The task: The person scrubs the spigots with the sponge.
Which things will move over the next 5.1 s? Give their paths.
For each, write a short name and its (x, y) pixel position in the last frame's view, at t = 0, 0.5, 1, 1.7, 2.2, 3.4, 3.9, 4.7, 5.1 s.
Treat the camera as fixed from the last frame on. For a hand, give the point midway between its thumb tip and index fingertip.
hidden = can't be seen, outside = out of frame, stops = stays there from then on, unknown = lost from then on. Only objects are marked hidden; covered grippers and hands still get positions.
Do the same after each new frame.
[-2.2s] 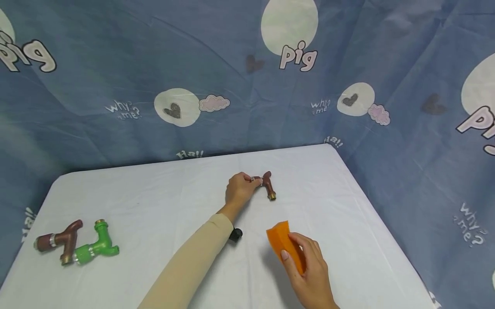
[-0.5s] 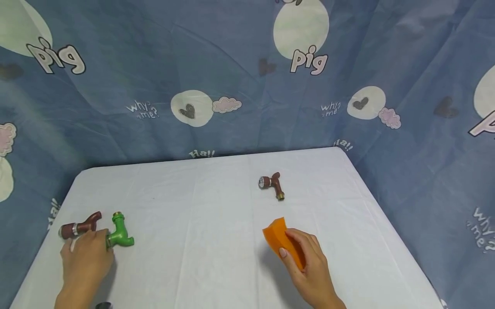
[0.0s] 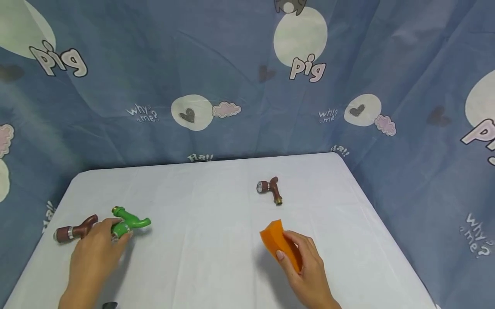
orange sponge: (279, 244) (268, 246) (234, 259) (256, 226) (233, 236) (233, 232) (251, 238) (253, 231) (254, 222)
green spigot: (128, 222) (201, 234) (227, 235) (225, 232) (222, 226) (227, 218) (224, 219) (225, 220) (228, 223)
left hand: (119, 227) (186, 226) (209, 231) (207, 227) (210, 225) (214, 223) (208, 218) stops
right hand: (272, 240) (261, 244) (227, 267) (247, 232) (227, 243) (229, 238) (245, 242) (246, 235) (246, 222)

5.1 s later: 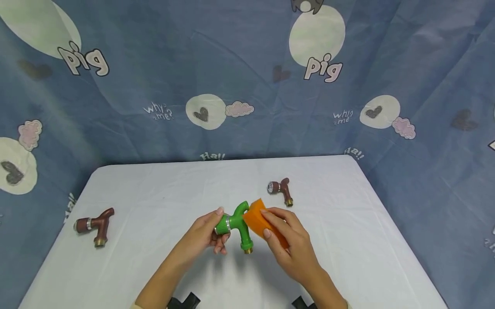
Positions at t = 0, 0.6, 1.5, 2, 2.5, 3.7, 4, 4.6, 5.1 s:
orange sponge: (264, 222) (263, 246) (267, 240) (258, 222) (279, 216) (264, 231) (271, 222) (261, 228) (284, 218)
green spigot: (238, 222) (237, 222) (237, 223) (238, 231) (243, 225) (245, 221) (250, 230) (247, 238) (247, 234)
left hand: (220, 218) (218, 216) (221, 218) (235, 234) (235, 228) (235, 224) (235, 228) stops
right hand: (256, 222) (258, 244) (258, 242) (249, 231) (268, 221) (255, 237) (266, 227) (255, 234) (275, 222)

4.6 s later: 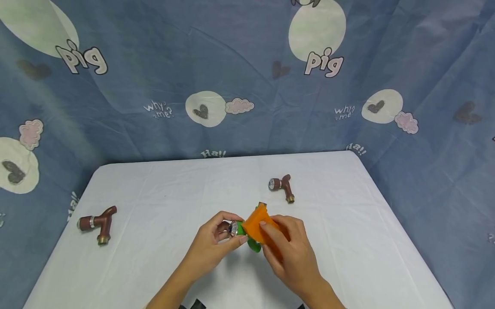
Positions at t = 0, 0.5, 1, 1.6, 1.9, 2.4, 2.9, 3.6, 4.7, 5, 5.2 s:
orange sponge: (261, 226) (285, 216) (269, 225) (267, 228) (280, 223) (270, 228) (267, 224) (277, 228) (275, 235) (274, 232) (269, 237)
green spigot: (247, 235) (248, 231) (248, 230) (243, 233) (247, 229) (243, 230) (242, 224) (243, 219) (242, 223) (247, 227) (247, 228)
left hand: (238, 228) (236, 229) (237, 232) (242, 233) (240, 234) (238, 235) (236, 234) (229, 230) (224, 229) (229, 232) (231, 232)
right hand: (256, 232) (275, 219) (261, 231) (256, 234) (268, 227) (259, 232) (258, 228) (269, 232) (269, 239) (271, 234) (266, 238)

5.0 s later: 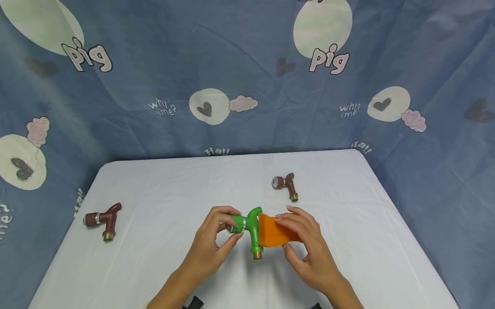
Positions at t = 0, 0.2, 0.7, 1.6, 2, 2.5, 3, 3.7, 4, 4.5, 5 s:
orange sponge: (278, 231) (272, 235) (266, 238) (275, 233) (273, 243) (271, 224) (269, 244) (261, 247) (283, 236) (279, 239) (277, 234)
green spigot: (251, 225) (250, 226) (248, 226) (252, 222) (246, 214) (252, 228) (242, 226) (239, 223) (234, 214) (248, 221) (254, 226)
left hand: (232, 230) (234, 230) (236, 226) (233, 223) (227, 217) (241, 228) (234, 230) (230, 224) (222, 219) (229, 225) (232, 228)
right hand: (274, 232) (269, 237) (263, 240) (267, 229) (269, 237) (269, 227) (265, 245) (257, 253) (274, 238) (268, 237) (268, 227)

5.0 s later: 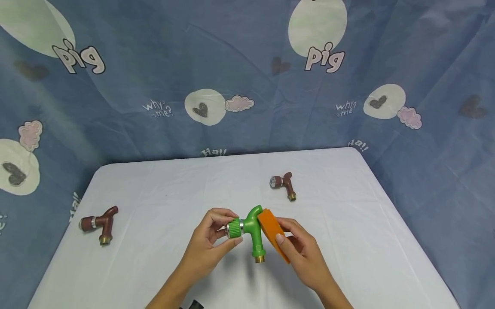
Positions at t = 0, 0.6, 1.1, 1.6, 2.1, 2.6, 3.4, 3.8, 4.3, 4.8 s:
orange sponge: (275, 234) (273, 259) (274, 236) (271, 256) (273, 238) (266, 249) (265, 220) (281, 209) (271, 215) (260, 241)
green spigot: (251, 227) (242, 223) (250, 226) (245, 221) (251, 224) (244, 216) (256, 239) (257, 232) (259, 235) (245, 224)
left hand: (229, 230) (222, 223) (229, 228) (227, 220) (228, 225) (225, 220) (238, 233) (241, 235) (241, 236) (236, 232)
right hand: (266, 227) (264, 248) (265, 228) (262, 245) (266, 224) (260, 232) (258, 230) (272, 215) (266, 222) (259, 241)

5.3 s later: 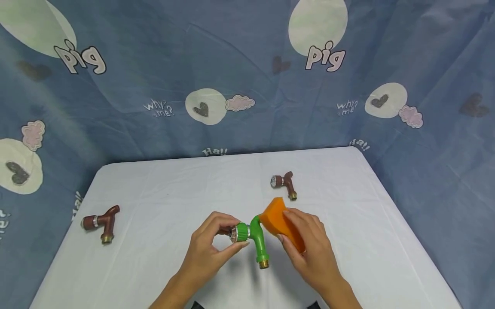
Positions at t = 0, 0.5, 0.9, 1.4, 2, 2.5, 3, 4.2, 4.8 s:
orange sponge: (280, 221) (261, 229) (269, 226) (272, 222) (263, 227) (248, 242) (263, 227) (275, 238) (265, 255)
green spigot: (254, 233) (263, 254) (260, 245) (255, 239) (245, 245) (242, 266) (242, 249) (243, 234) (241, 225)
left hand: (237, 232) (241, 233) (243, 233) (240, 232) (239, 229) (239, 229) (239, 229) (235, 226) (223, 217)
right hand: (271, 225) (254, 236) (262, 231) (264, 228) (256, 236) (243, 249) (255, 232) (266, 243) (256, 256)

